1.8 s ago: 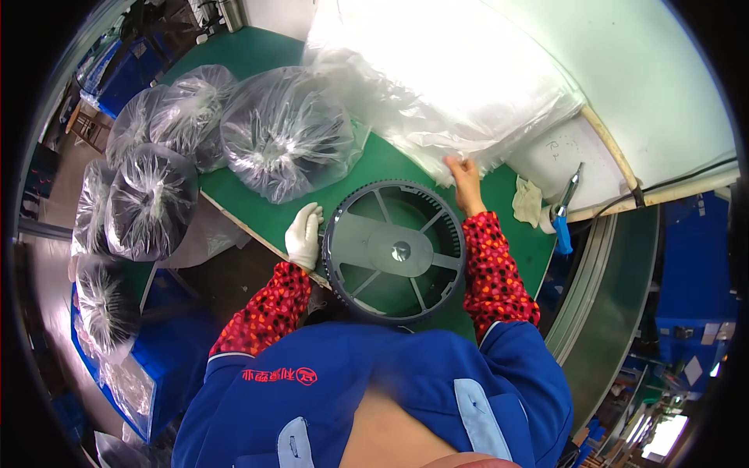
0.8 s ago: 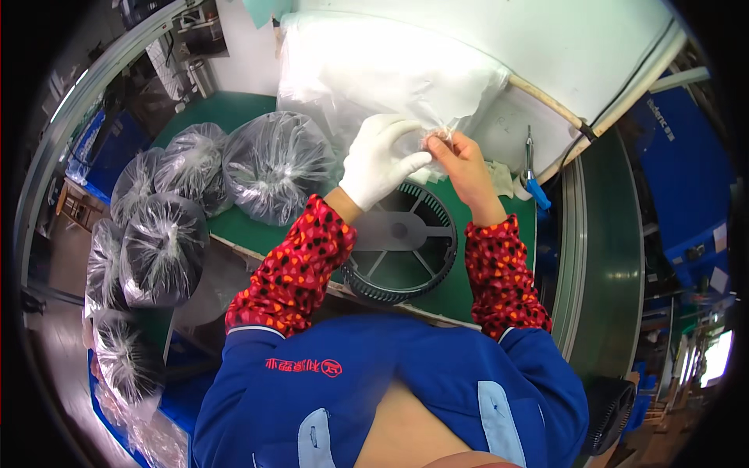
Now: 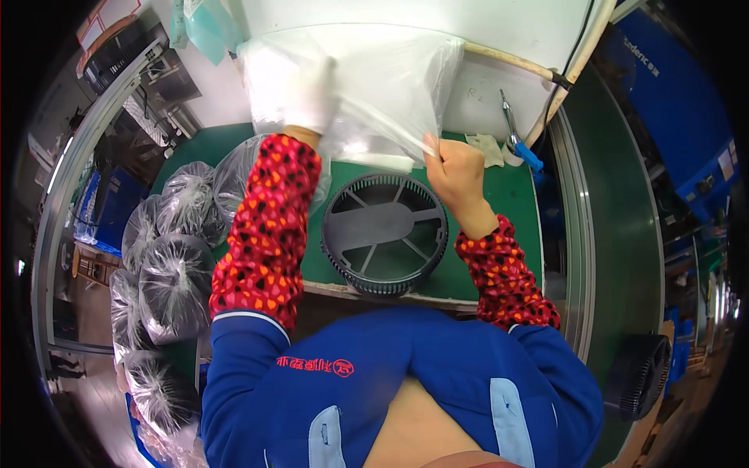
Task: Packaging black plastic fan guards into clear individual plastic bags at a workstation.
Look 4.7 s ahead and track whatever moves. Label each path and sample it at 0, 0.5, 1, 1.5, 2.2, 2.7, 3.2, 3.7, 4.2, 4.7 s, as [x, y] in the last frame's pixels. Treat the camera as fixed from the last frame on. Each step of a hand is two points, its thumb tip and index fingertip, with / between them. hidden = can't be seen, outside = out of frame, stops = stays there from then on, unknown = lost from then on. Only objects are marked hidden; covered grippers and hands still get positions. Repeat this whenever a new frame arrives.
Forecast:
black plastic fan guard: [384, 234] [384, 234] [384, 234] [384, 234] [390, 244] [386, 224] [398, 192] [379, 200] stops
clear plastic bag: [363, 105] [365, 111] [366, 135] [380, 196] [388, 206] [388, 180] [382, 206] [378, 216] [385, 214] [384, 213]
left hand: [328, 76]/[331, 65] [259, 143]/[253, 132] [299, 193]/[306, 187] [301, 223]/[317, 224] [325, 253]/[329, 243] [333, 238]/[331, 235] [360, 298]/[370, 294] [344, 241]/[355, 239] [376, 256]/[382, 230] [368, 244]/[383, 232]
right hand: [428, 137]/[444, 159] [497, 122]/[490, 115] [441, 165]/[440, 164] [478, 214]/[458, 217] [435, 237]/[418, 217] [441, 206]/[428, 190] [439, 190]/[442, 178] [475, 186]/[474, 168] [427, 262]/[442, 234] [445, 255]/[450, 238]

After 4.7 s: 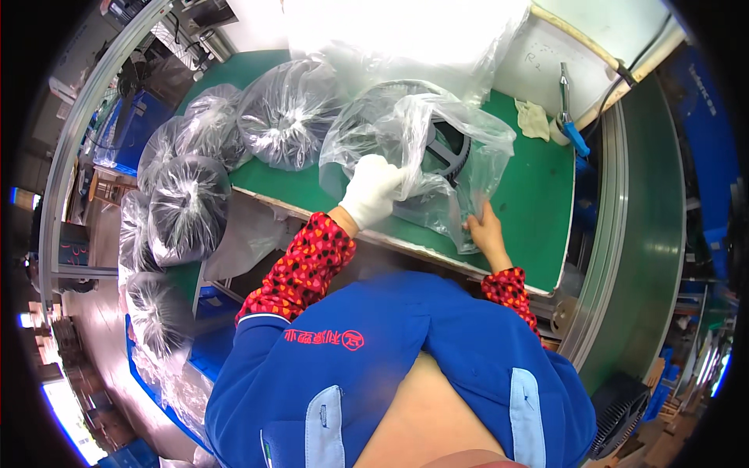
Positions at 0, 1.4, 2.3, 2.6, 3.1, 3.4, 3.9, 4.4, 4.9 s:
black plastic fan guard: [410, 143] [419, 97] [398, 143] [396, 143] [388, 152] stops
clear plastic bag: [415, 158] [465, 126] [412, 139] [396, 137] [404, 149] [389, 155] [382, 152] [381, 148] [383, 155]
left hand: [392, 187]/[410, 178] [408, 170]/[406, 164] [393, 162]/[395, 157] [412, 219]/[434, 189] [426, 200]/[434, 191] [426, 187]/[429, 171] [393, 204]/[387, 171] [366, 211]/[363, 191] [377, 207]/[375, 190]
right hand: [470, 216]/[479, 199] [508, 222]/[507, 198] [419, 200]/[412, 167] [412, 186]/[407, 171] [462, 140]/[464, 101] [437, 192]/[435, 175] [411, 162]/[405, 142] [365, 174]/[365, 170] [373, 160]/[361, 151]

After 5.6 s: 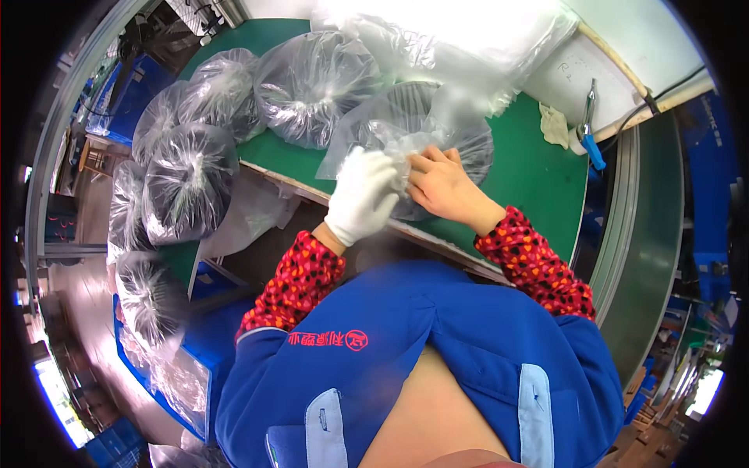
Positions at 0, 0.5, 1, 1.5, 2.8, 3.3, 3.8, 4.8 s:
black plastic fan guard: [421, 146] [424, 157] [435, 152] [445, 154] [173, 146] [151, 413] [150, 380] [174, 385]
clear plastic bag: [415, 143] [422, 153] [467, 165] [468, 159] [176, 147] [151, 416] [149, 380] [174, 385]
black plastic fan guard: [613, 411] [613, 411] [613, 411] [613, 411] hidden hidden outside [468, 121]
left hand: [392, 199]/[399, 162] [387, 202]/[396, 187] [379, 191]/[401, 168] [398, 204]/[414, 187] [217, 248]/[214, 253] [163, 396]/[156, 398] [155, 354]/[153, 354] [371, 173]/[386, 152]
right hand: [416, 188]/[416, 182] [427, 183]/[422, 167] [597, 261]/[599, 254] unknown

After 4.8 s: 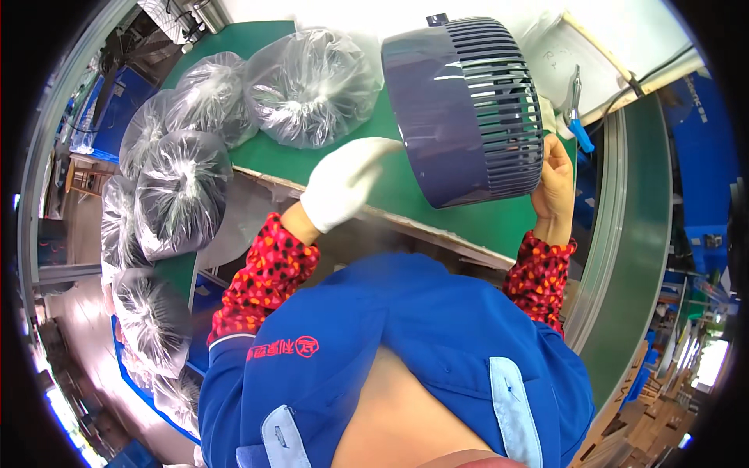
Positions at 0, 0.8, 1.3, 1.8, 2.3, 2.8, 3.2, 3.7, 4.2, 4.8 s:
black plastic fan guard: [462, 111] [454, 109] [436, 135] [375, 117] [416, 142] [407, 166] [404, 169] [409, 160] stops
clear plastic bag: hidden hidden hidden hidden hidden hidden outside outside outside [476, 10]
left hand: [376, 166]/[391, 145] [436, 154]/[457, 139] [420, 147]/[439, 129] [358, 83]/[399, 67] [364, 143]/[376, 138] [316, 167]/[343, 166] [329, 179]/[332, 181] [326, 169]/[347, 165] [332, 170]/[350, 166] [328, 169]/[344, 169]
right hand: [531, 152]/[544, 155] [610, 49]/[539, 4] [503, 55]/[477, 50] [479, 101]/[455, 87] [488, 120]/[488, 104] [473, 113]/[467, 109] [476, 93]/[477, 90] [461, 94]/[466, 96] [461, 101]/[465, 98] [471, 83]/[468, 86]

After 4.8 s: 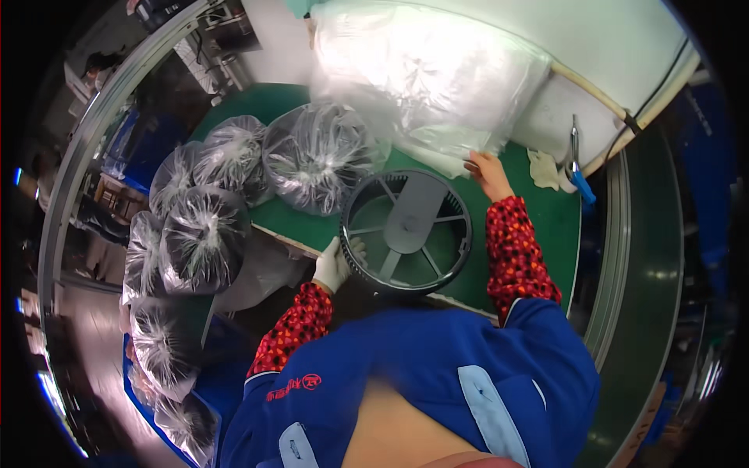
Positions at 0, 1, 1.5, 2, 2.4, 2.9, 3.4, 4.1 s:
clear plastic bag: [433, 99] [433, 96] [303, 111] [232, 163] [283, 123] [404, 97] [378, 117] [465, 127]
left hand: [338, 237]/[354, 237] [344, 239]/[357, 237] [362, 226]/[362, 218] [472, 122]/[465, 104] [493, 104]/[486, 94] [269, 21]/[264, 26] [277, 64]/[278, 60] [315, 93]/[316, 91]
right hand: [472, 151]/[469, 154] [452, 177]/[451, 179] [478, 111]/[480, 127] [489, 106]/[498, 140] [522, 123]/[532, 145] [601, 198]/[597, 216] [608, 168]/[603, 150] [609, 154]/[600, 145]

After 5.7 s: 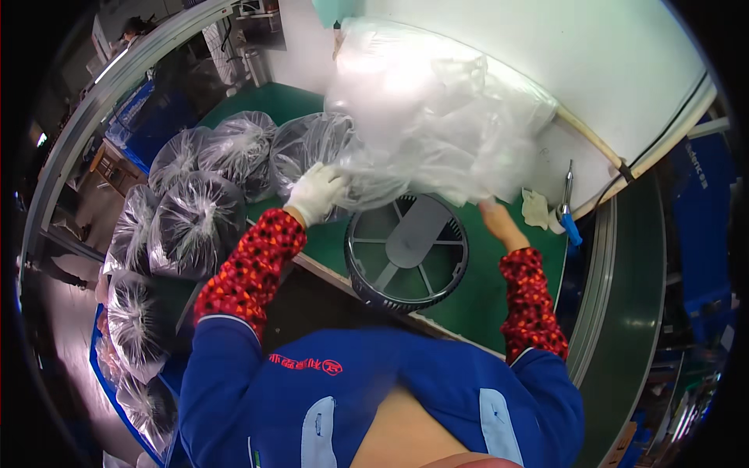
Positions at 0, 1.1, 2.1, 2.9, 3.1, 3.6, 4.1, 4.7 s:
black plastic fan guard: [406, 252] [406, 252] [427, 229] [406, 219] [406, 219] [406, 219] [438, 186] [422, 229]
clear plastic bag: [439, 146] [424, 189] [420, 181] [418, 219] [417, 222] [427, 211] [450, 198] [453, 258]
left hand: [336, 185]/[346, 179] [352, 237]/[360, 227] [357, 217]/[365, 207] [395, 303]/[418, 288] [406, 291]/[417, 280] [409, 271]/[416, 262] [434, 252]/[437, 243] [376, 236]/[380, 242]
right hand: [489, 207]/[486, 187] [489, 250]/[492, 233] [485, 234]/[493, 234] [461, 241]/[463, 247] [469, 258]/[469, 263] [481, 277]/[487, 274] [467, 307]/[467, 301] [572, 288]/[576, 276]

